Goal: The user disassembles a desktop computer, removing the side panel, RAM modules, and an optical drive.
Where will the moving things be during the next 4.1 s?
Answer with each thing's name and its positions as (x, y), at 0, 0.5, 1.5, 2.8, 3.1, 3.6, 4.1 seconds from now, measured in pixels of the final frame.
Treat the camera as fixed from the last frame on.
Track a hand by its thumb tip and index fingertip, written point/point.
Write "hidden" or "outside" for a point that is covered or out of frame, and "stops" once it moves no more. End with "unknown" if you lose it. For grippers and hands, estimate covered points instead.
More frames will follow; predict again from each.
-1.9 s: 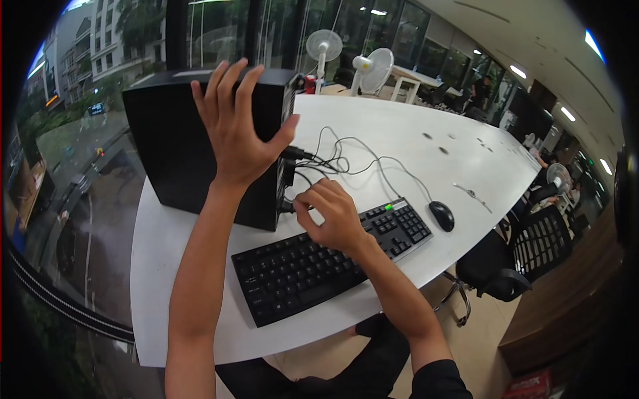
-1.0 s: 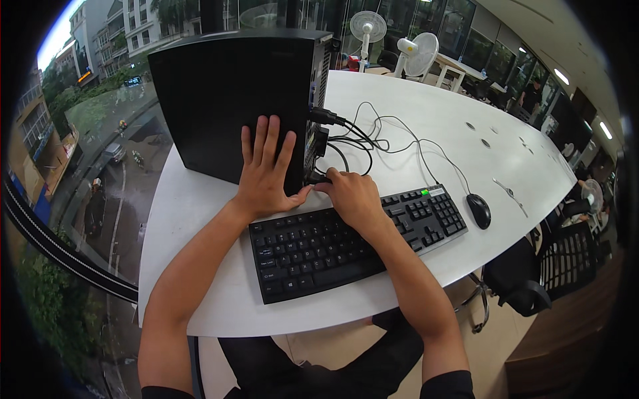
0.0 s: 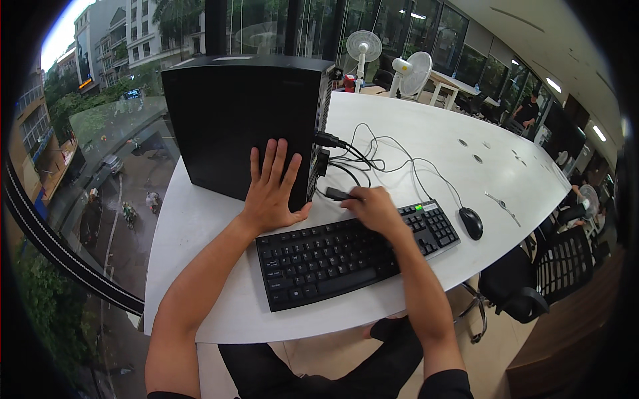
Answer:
thick black power cord: (347, 180) (358, 186) (402, 255) (433, 251) (358, 250) (439, 194) (514, 231)
left hand: (309, 205)/(297, 154) (304, 187)/(308, 165) (397, 152)/(366, 190) (395, 183)/(376, 207) (403, 171)/(386, 207) (357, 172)/(374, 135) (370, 212)/(364, 205)
right hand: (343, 204)/(347, 202) (369, 213)/(370, 205) (465, 260)/(453, 272) (501, 245)/(489, 249) (379, 222)/(366, 200) (437, 206)/(425, 233) (522, 200)/(517, 228)

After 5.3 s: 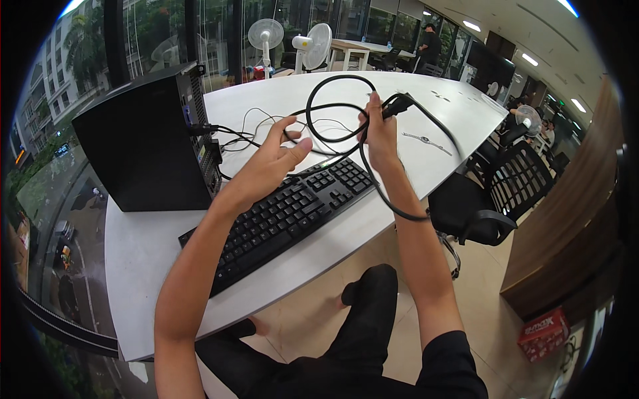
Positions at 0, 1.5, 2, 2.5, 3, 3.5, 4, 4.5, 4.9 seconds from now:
thick black power cord: (374, 140) (342, 140) (347, 142) stops
left hand: (305, 137)/(297, 126) (335, 233)/(335, 213) (305, 336)/(306, 335) (316, 353)/(315, 355) (310, 333)/(307, 335) (305, 318)/(301, 318) (297, 304)/(291, 299) (298, 306)/(289, 296) (311, 298)/(315, 279)
right hand: (375, 92)/(365, 112) (362, 162)/(355, 144) (322, 307)/(318, 304) unknown

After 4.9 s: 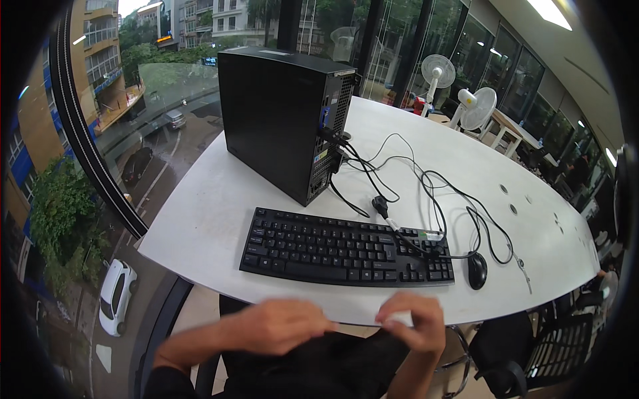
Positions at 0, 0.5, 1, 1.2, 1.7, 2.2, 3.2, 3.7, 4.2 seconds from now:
bunch of thin black cables: (369, 172) (351, 189) (354, 188) (351, 188) (350, 185) (359, 181) (380, 170) (389, 182) (396, 172)
left hand: (318, 330)/(334, 320) (340, 102)/(331, 62) (346, 103)/(335, 69) (345, 106)/(333, 70) (351, 111)/(333, 70) (348, 110)/(332, 69) (337, 101)/(321, 65) (355, 208)/(351, 185) (379, 205)/(391, 194)
right hand: (379, 322)/(376, 316) (325, 147)/(334, 136) (336, 150)/(336, 136) (332, 149)/(333, 136) (339, 146)/(340, 138) (352, 147)/(357, 137) (404, 156)/(410, 165) (449, 184)/(455, 191) (434, 196)/(437, 195)

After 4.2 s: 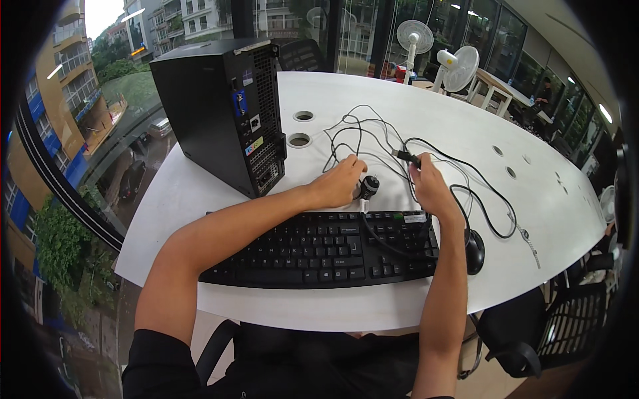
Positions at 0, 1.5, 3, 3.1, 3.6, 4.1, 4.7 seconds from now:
black keyboard: (321, 249) (321, 249) (321, 249) (321, 249) (318, 253) (373, 240) (412, 202)
black wired mouse: (474, 251) (474, 251) (474, 251) (474, 251) (474, 251) (474, 251) (506, 259)
bunch of thin black cables: (367, 145) (417, 118) (369, 149) (426, 150) stops
left hand: (350, 185)/(363, 170) (398, 83)/(408, 68) (306, 221)/(316, 193) (280, 247)/(289, 206) (224, 299)/(236, 229) (292, 274)/(306, 225) (339, 174)/(365, 162)
right hand: (412, 168)/(417, 166) (420, 174)/(426, 152) (399, 167)/(394, 153) (383, 173)/(379, 156) (350, 253)/(360, 213) (418, 224)/(419, 214) (444, 217)/(452, 204)

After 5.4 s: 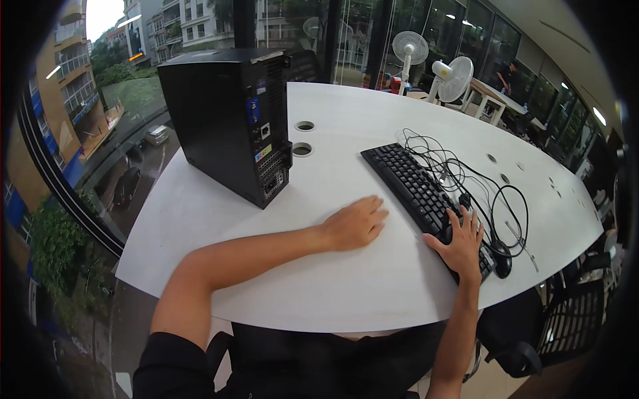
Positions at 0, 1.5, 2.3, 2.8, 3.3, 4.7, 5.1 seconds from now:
black desktop computer case: (228, 123) (233, 121) (234, 126) (233, 125) (219, 124) (191, 214) (195, 211)
black keyboard: (425, 201) (413, 210) stops
left hand: (376, 216)/(382, 198) (203, 144)/(192, 139) (187, 147)/(186, 153) (189, 149)/(188, 141) (143, 140)/(181, 133) (156, 252)/(140, 229) (165, 267)/(144, 238)
right hand: (424, 239)/(449, 211) (257, 173)/(305, 121) (291, 150)/(314, 105) (286, 71)/(321, 54) (278, 104)/(328, 54) (294, 276)/(333, 232) (298, 283)/(315, 250)

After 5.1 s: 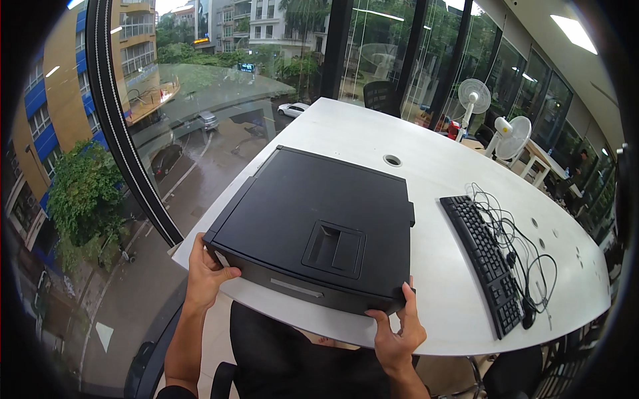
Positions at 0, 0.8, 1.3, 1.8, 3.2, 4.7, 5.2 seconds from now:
left hand: (244, 268)/(220, 230) (238, 261)/(221, 226) (236, 262)/(218, 225) (233, 263)/(213, 225) (233, 262)/(217, 233) (284, 256)/(291, 240) (285, 261)/(290, 244)
right hand: (377, 307)/(408, 282) (358, 310)/(388, 285) (362, 307)/(391, 283) (347, 315)/(378, 298) (365, 323)/(374, 318) (319, 295)/(319, 263) (315, 283)/(323, 263)

